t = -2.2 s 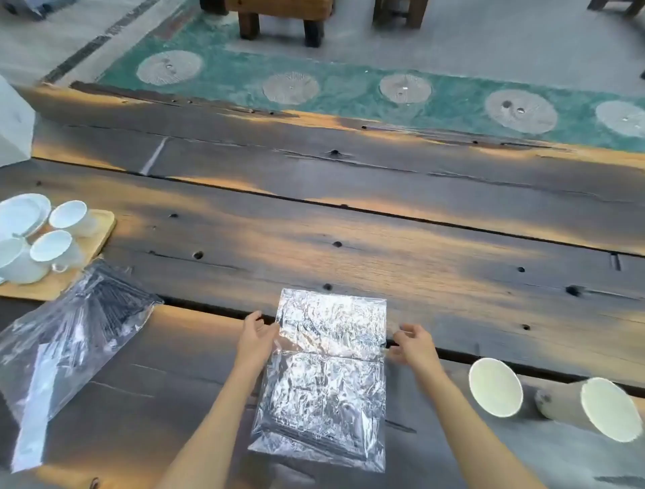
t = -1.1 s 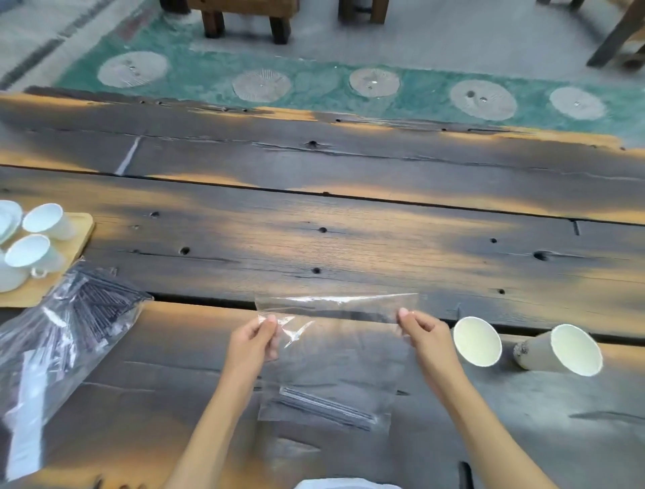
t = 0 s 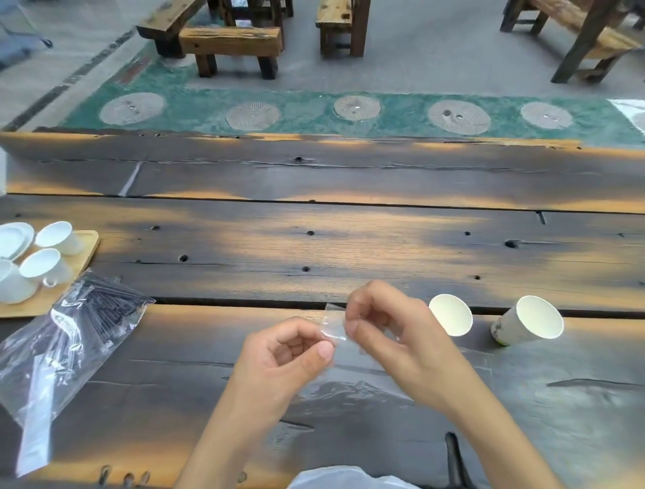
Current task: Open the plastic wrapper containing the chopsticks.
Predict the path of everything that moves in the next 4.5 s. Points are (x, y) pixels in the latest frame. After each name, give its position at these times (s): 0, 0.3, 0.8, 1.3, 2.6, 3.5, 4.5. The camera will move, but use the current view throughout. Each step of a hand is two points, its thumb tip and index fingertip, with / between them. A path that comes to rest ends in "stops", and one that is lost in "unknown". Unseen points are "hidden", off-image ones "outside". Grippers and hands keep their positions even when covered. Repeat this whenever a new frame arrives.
clear flat plastic wrapper: (368, 388) (363, 403) (359, 367) (356, 344) (355, 338) (403, 243) (368, 288)
bunch of bare black chopsticks: hidden hidden hidden (336, 377) (385, 368) (356, 327) (282, 302)
bunch of clear-sleeved chopsticks: hidden hidden hidden (339, 375) (388, 365) (359, 327) (286, 306)
left hand: (337, 349)/(334, 347) (323, 340)/(338, 351) (319, 344)/(322, 344) (335, 310)/(329, 318) (371, 271)/(357, 285) (349, 294)/(373, 309) (298, 300)/(289, 293)
right hand: (348, 322)/(351, 324) (322, 349)/(330, 333) (363, 297)/(367, 316) (432, 292)/(446, 246) (427, 287)/(413, 302) (478, 230)/(456, 224) (480, 239)/(475, 239)

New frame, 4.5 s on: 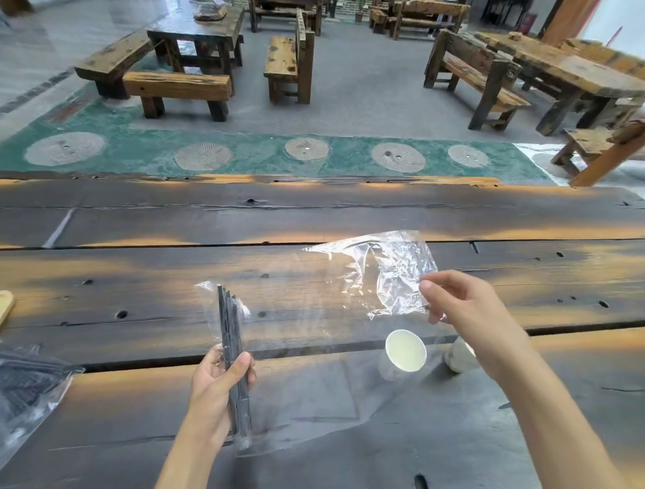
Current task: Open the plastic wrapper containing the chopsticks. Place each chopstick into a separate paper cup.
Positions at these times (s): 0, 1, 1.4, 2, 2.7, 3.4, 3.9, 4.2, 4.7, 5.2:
clear flat plastic wrapper: (322, 338) (336, 363) (366, 390) (345, 427) (350, 435) (306, 403) (217, 364) (221, 369) (227, 373) (229, 368)
bunch of bare black chopsticks: (234, 361) (227, 366) (248, 372) (275, 384) (290, 396) (318, 355) (353, 332) (336, 398) (327, 400) (324, 398)
bunch of clear-sleeved chopsticks: (239, 365) (231, 370) (252, 376) (277, 384) (291, 396) (319, 357) (352, 332) (336, 399) (328, 401) (327, 398)
left hand: (252, 358)/(242, 350) (247, 362)/(243, 353) (248, 344)/(269, 357) (275, 361)/(275, 370) (253, 353)/(257, 361) (213, 356)/(219, 360) (157, 430)/(157, 428) (178, 439)/(173, 441) (180, 457)/(148, 484) (298, 400)/(291, 390)
right hand: (421, 282)/(416, 283) (413, 314)/(377, 317) (332, 368)/(305, 351) (273, 372)/(272, 358) (287, 355)/(287, 375) (328, 338)/(327, 341) (359, 319)/(360, 323) (337, 377)/(340, 378) (322, 375)/(328, 382) (364, 398)/(361, 409)

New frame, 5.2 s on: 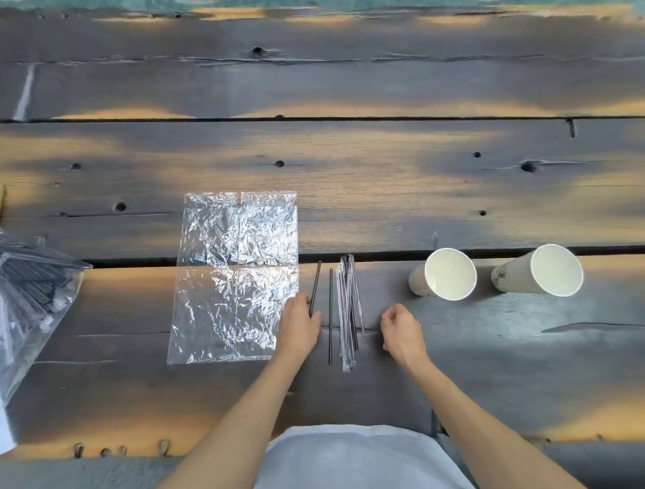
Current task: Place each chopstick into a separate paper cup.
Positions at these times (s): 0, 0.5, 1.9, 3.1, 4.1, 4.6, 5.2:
bunch of bare black chopsticks: (345, 311) (344, 310) (345, 306) (345, 298) (331, 284) (371, 319) (492, 291)
left hand: (316, 311)/(308, 299) (329, 308)/(324, 309) (337, 299)/(335, 306) (338, 292)/(342, 298) (344, 286)/(349, 279) (374, 343)/(376, 351) (361, 311)/(367, 309)
right hand: (389, 315)/(384, 325) (354, 311)/(356, 310) (362, 306)/(364, 313) (348, 301)/(361, 307) (380, 287)/(344, 286) (367, 283)/(358, 293) (507, 282)/(508, 285)

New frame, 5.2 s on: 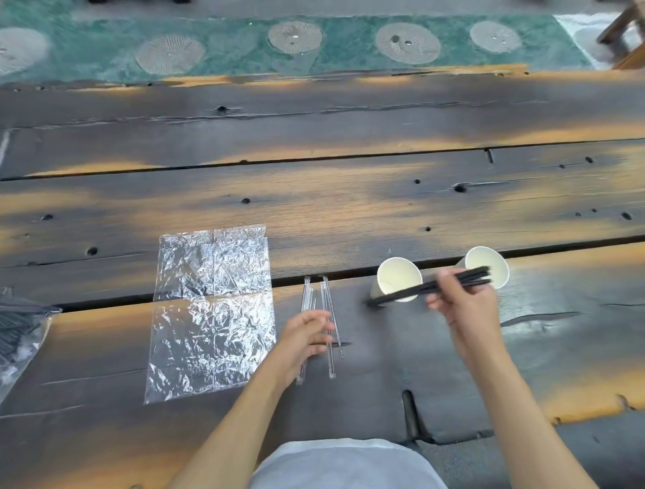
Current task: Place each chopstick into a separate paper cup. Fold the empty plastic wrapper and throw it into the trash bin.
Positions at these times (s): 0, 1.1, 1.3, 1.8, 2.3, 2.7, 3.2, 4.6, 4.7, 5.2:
clear flat plastic wrapper: (213, 305) (213, 305) (213, 305) (213, 305) (213, 305) (213, 305) (213, 305) (254, 300) (259, 298) (263, 294)
bunch of bare black chopsticks: (431, 286) (414, 276) stops
bunch of clear-sleeved chopsticks: (321, 328) (332, 331) (330, 323) (431, 293) (530, 302) (551, 304) (548, 286) (496, 267) stops
left hand: (326, 321)/(331, 319) (330, 334)/(331, 333) (335, 320)/(338, 328) (380, 327)/(383, 345) (509, 328)/(492, 331) (548, 329)/(547, 349) (514, 305)/(518, 322) (292, 377)/(277, 347) (301, 374)/(287, 342) (215, 300)/(206, 288)
right hand: (438, 274)/(438, 276) (379, 346)/(372, 346) (354, 322)/(351, 324) (419, 284)/(421, 292) (506, 308)/(510, 311) (559, 298)/(533, 291) (562, 274)/(558, 281) (339, 332)/(332, 333) (334, 325)/(327, 324) (320, 273)/(317, 269)

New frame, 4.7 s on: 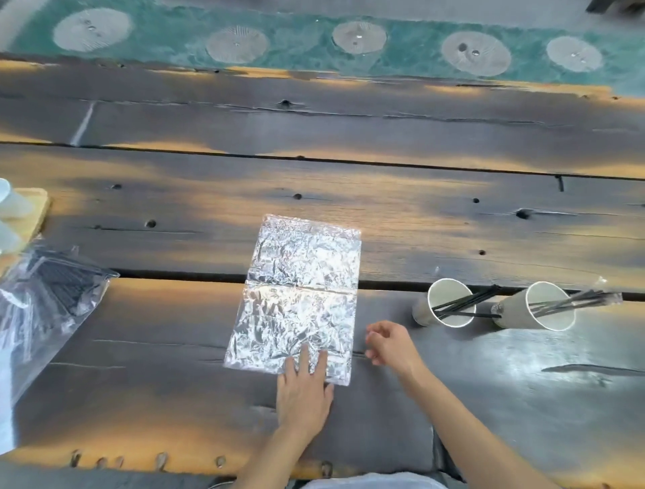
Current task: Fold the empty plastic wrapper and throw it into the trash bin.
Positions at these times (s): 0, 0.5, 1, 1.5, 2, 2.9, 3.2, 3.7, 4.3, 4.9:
clear flat plastic wrapper: (299, 295) (304, 292) (303, 291) (301, 291) (305, 300) (308, 318) (307, 318) (307, 319) (290, 299) (305, 315)
left hand: (332, 379)/(322, 345) (259, 291)/(251, 277) (249, 275)/(246, 270) (251, 282)/(251, 282) (245, 272)/(251, 286) (257, 298)/(248, 272) (242, 309)/(239, 294) (274, 351)/(283, 350) (278, 275)/(285, 269) (280, 287)/(280, 288)
right hand: (373, 338)/(367, 335) (364, 282)/(362, 276) (361, 272)/(354, 273) (351, 278)/(350, 277) (371, 255)/(350, 281) (363, 309)/(370, 309) (377, 323)/(376, 317) (341, 349)/(335, 350) (349, 336)/(342, 339) (364, 322)/(356, 316)

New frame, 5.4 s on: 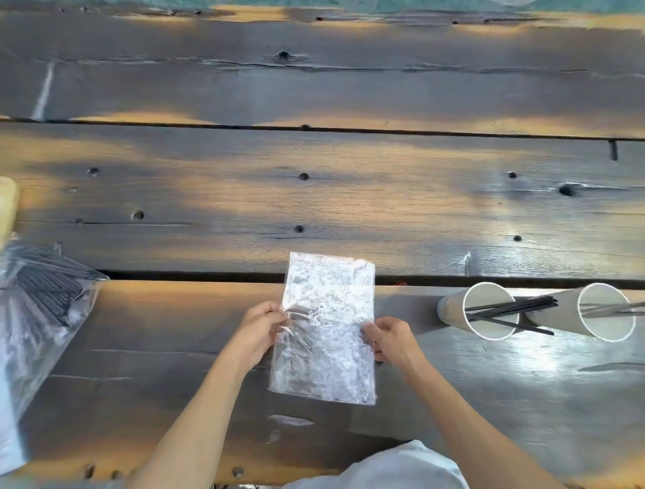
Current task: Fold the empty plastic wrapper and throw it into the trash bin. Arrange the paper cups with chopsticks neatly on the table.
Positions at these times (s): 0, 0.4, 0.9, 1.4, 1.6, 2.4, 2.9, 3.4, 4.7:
clear flat plastic wrapper: (326, 328) (338, 321) (341, 328) (355, 364) (334, 380) outside outside outside hidden
left hand: (285, 319)/(289, 319) (289, 320)/(291, 315) (296, 313)/(292, 299) (311, 370)/(311, 373) (293, 406)/(296, 405) outside outside outside outside
right hand: (364, 322)/(366, 336) (378, 311)/(369, 308) (370, 305)/(378, 294) (381, 338)/(375, 335) (373, 374)/(367, 370) outside outside outside (566, 475)/outside

